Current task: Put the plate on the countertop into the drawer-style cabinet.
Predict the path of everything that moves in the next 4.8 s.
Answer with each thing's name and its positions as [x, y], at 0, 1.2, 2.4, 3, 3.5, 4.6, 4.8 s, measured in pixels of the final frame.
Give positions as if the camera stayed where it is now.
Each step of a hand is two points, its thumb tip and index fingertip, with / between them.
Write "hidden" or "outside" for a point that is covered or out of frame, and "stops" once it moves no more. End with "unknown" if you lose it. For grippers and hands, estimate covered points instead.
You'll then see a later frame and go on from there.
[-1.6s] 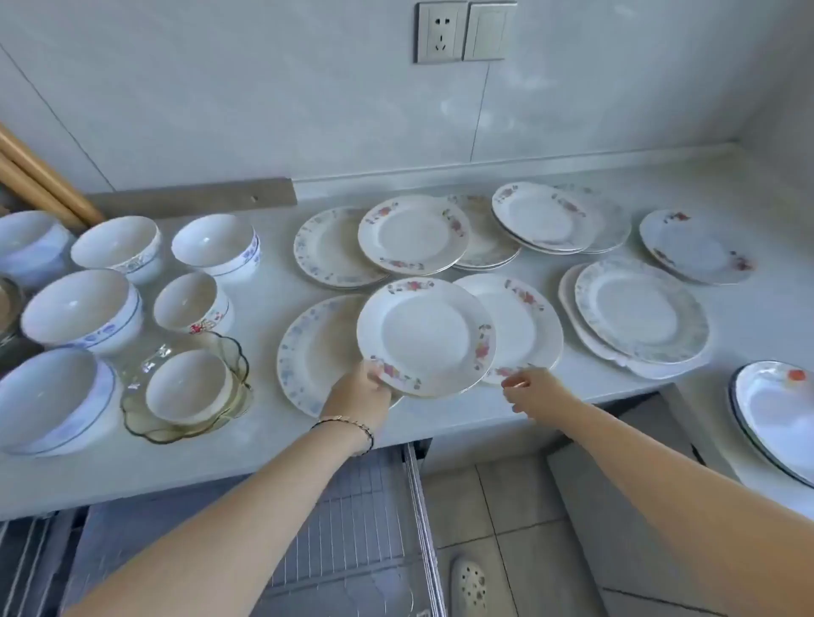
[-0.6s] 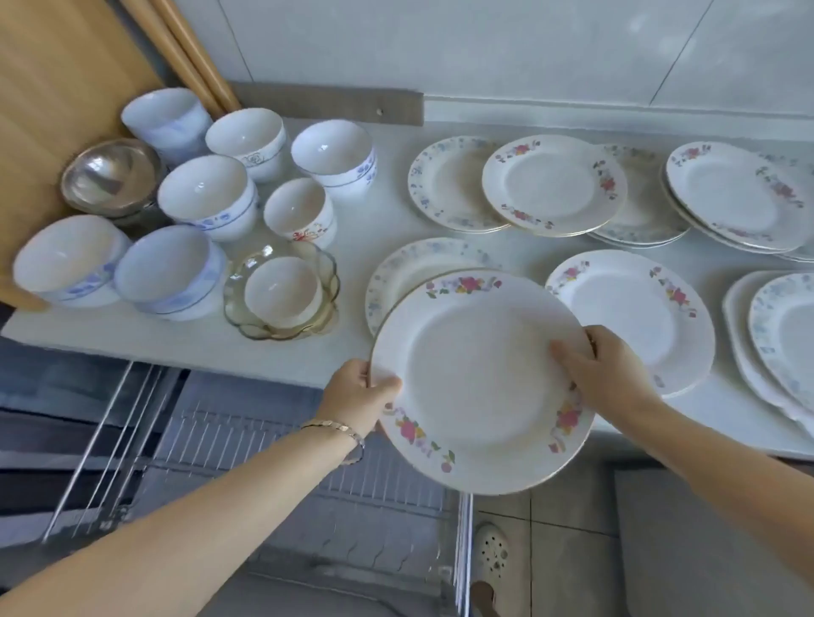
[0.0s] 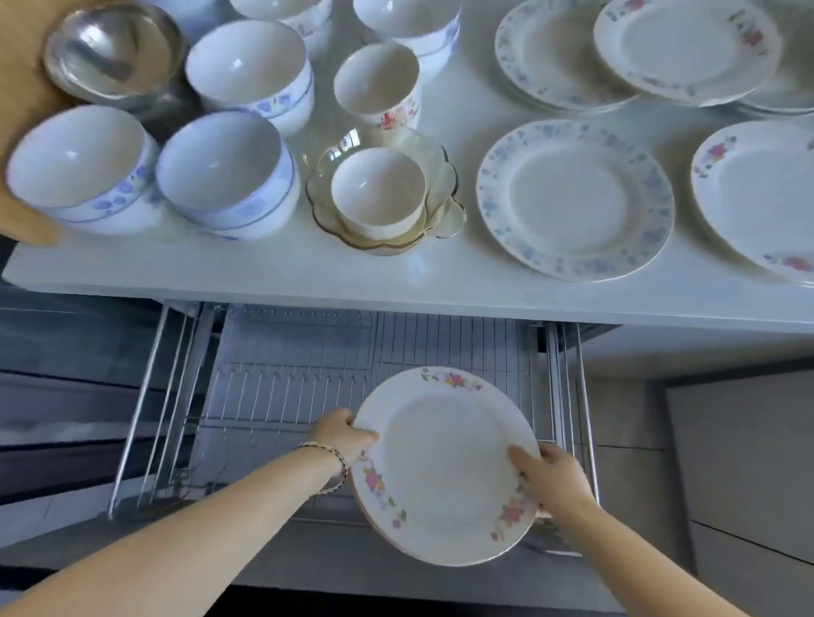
white plate with pink flowers: [445, 466] [485, 350] [501, 348] stops
stack of blue-flowered plates: [575, 198] [575, 198] [575, 198] [575, 198] [578, 197] [521, 463] [475, 438]
left hand: [368, 437]/[362, 437] [437, 355]/[423, 345] [446, 546]/[435, 560] [501, 357]/[509, 358] [527, 247]/[492, 248] [430, 529]/[442, 490] [404, 476]/[406, 447]
right hand: [512, 452]/[515, 451] [527, 396]/[536, 376] [519, 529]/[535, 546] [527, 344]/[516, 341] [647, 185]/[655, 160] [611, 466]/[592, 419] [543, 452]/[540, 423]

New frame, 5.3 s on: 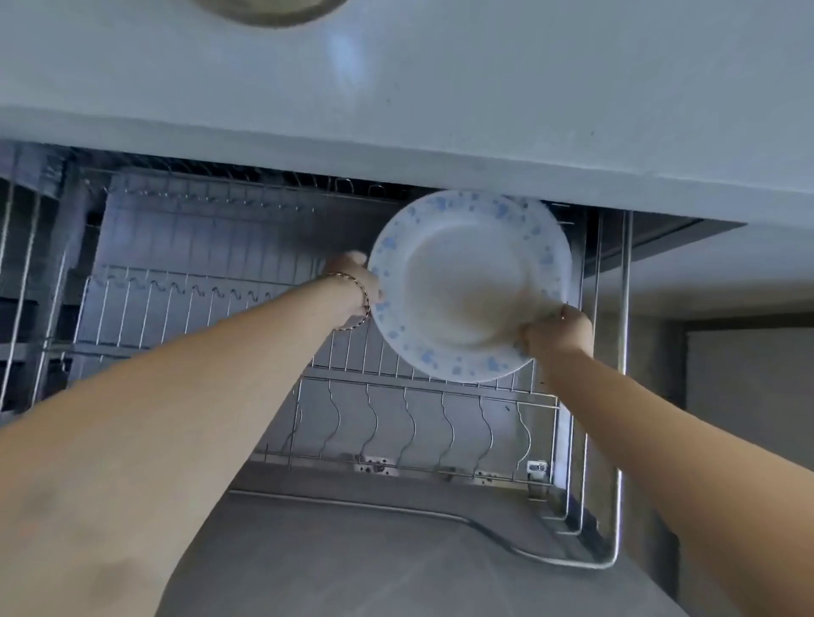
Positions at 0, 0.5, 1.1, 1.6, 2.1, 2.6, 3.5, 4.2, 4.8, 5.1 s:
stack of blue-flowered plates: [469, 284] [481, 271] [477, 281] [471, 291] [480, 281] [520, 331] [520, 331] [520, 331] [520, 331] hidden
stack of pink-flowered plates: outside outside outside outside outside outside outside outside [470, 422] [468, 309]
left hand: [379, 297]/[377, 272] [394, 273]/[392, 250] [400, 294]/[391, 269] [401, 302]/[377, 262] [402, 289]/[397, 270] [725, 244]/[727, 255] outside outside [320, 389]/[328, 330] [364, 296]/[367, 262]
right hand: [531, 340]/[528, 315] [548, 311]/[564, 295] [541, 315]/[566, 293] [533, 319]/[540, 313] [532, 321]/[549, 316] [808, 296]/[740, 307] outside outside [581, 374]/[567, 379] [558, 288]/[558, 282]

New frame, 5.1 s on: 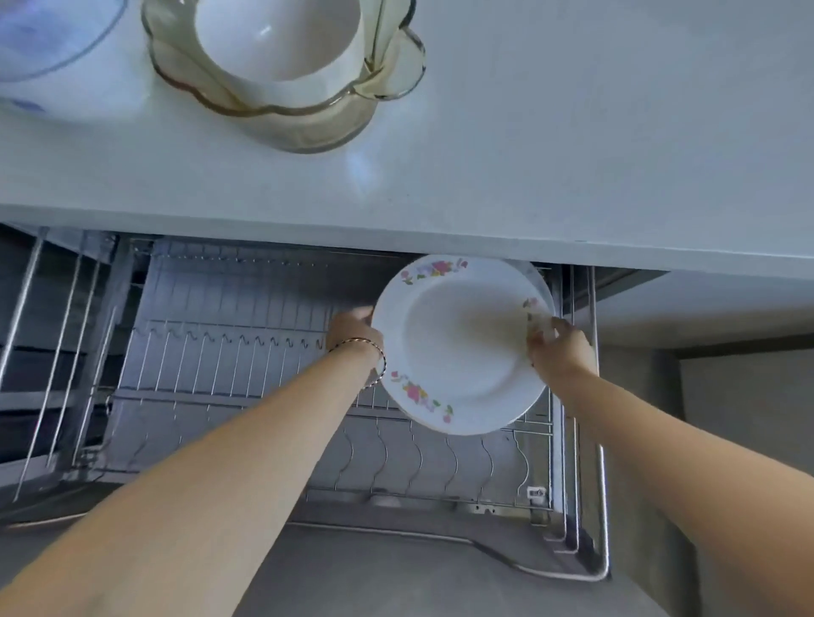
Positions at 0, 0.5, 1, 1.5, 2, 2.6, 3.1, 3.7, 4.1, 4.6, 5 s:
stack of pink-flowered plates: [460, 343] [475, 320] [479, 315] [480, 319] hidden hidden hidden hidden hidden hidden hidden
gold-rimmed plate with pink flowers: outside outside outside outside outside outside outside [712, 152] [517, 479] [448, 358] [463, 333]
left hand: [372, 336]/[374, 307] [389, 318]/[395, 302] [405, 320]/[405, 318] [415, 356]/[412, 360] outside/[670, 35] outside outside [558, 238]/[512, 154] [382, 553]/[375, 473] [380, 399]/[364, 355] [397, 357]/[380, 321]
right hand: [537, 323]/[538, 318] [551, 327]/[560, 302] [535, 345]/[555, 329] [531, 391]/[528, 385] outside outside outside outside [660, 515]/[655, 459] [517, 383]/[520, 360] [525, 359]/[543, 332]

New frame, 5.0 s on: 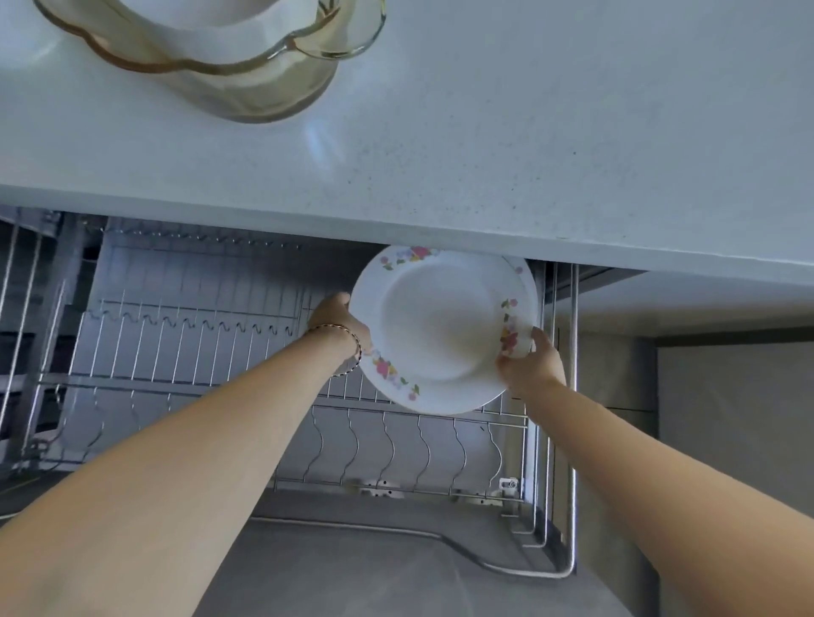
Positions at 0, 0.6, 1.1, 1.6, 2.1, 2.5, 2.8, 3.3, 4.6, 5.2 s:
gold-rimmed plate with pink flowers: [440, 324] [454, 313] [452, 315] [562, 336] stops
stack of blue-flowered plates: outside outside outside outside outside outside outside outside outside [439, 358]
left hand: [369, 348]/[353, 309] [377, 324]/[368, 290] [389, 357]/[380, 344] [567, 318]/[588, 343] unknown
right hand: [504, 353]/[524, 324] [521, 359]/[529, 339] [511, 381]/[510, 369] [792, 399]/[739, 389] outside unknown

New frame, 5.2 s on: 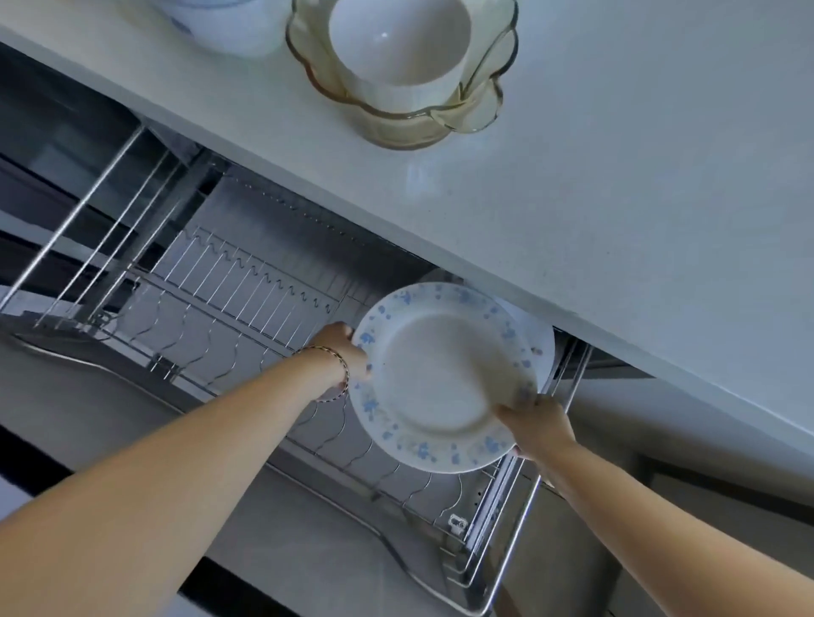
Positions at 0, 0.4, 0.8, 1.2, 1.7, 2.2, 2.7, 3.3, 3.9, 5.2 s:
stack of blue-flowered plates: [441, 377] [460, 358] [464, 351] [465, 347] [474, 348] [477, 352] [545, 360] stops
stack of pink-flowered plates: outside outside outside outside outside outside outside outside outside [427, 434]
left hand: [368, 369]/[361, 349] [388, 340]/[375, 323] [388, 340]/[379, 321] [388, 337]/[380, 315] [392, 346]/[395, 312] [412, 378]/[419, 359] outside outside outside [331, 457]/[342, 424]
right hand: [504, 409]/[514, 402] [509, 389]/[527, 395] [520, 386]/[542, 385] [518, 386]/[544, 384] [522, 414]/[539, 390] [538, 440]/[519, 404] outside outside outside [564, 465]/[552, 461]

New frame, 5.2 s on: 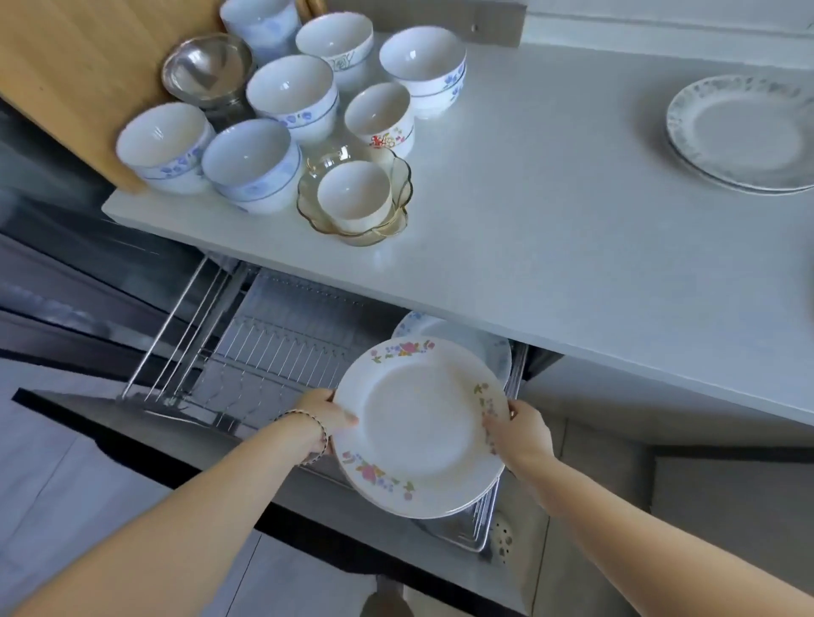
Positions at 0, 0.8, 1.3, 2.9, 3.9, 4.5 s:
stack of pink-flowered plates: [421, 426] [435, 378] [444, 369] [423, 356] stops
left hand: [350, 423]/[355, 409] [385, 360]/[383, 349] [392, 351]/[391, 342] [579, 381]/[598, 407] outside outside
right hand: [491, 411]/[490, 414] [483, 376]/[490, 388] [483, 389]/[512, 373] [700, 433]/[683, 434] outside outside

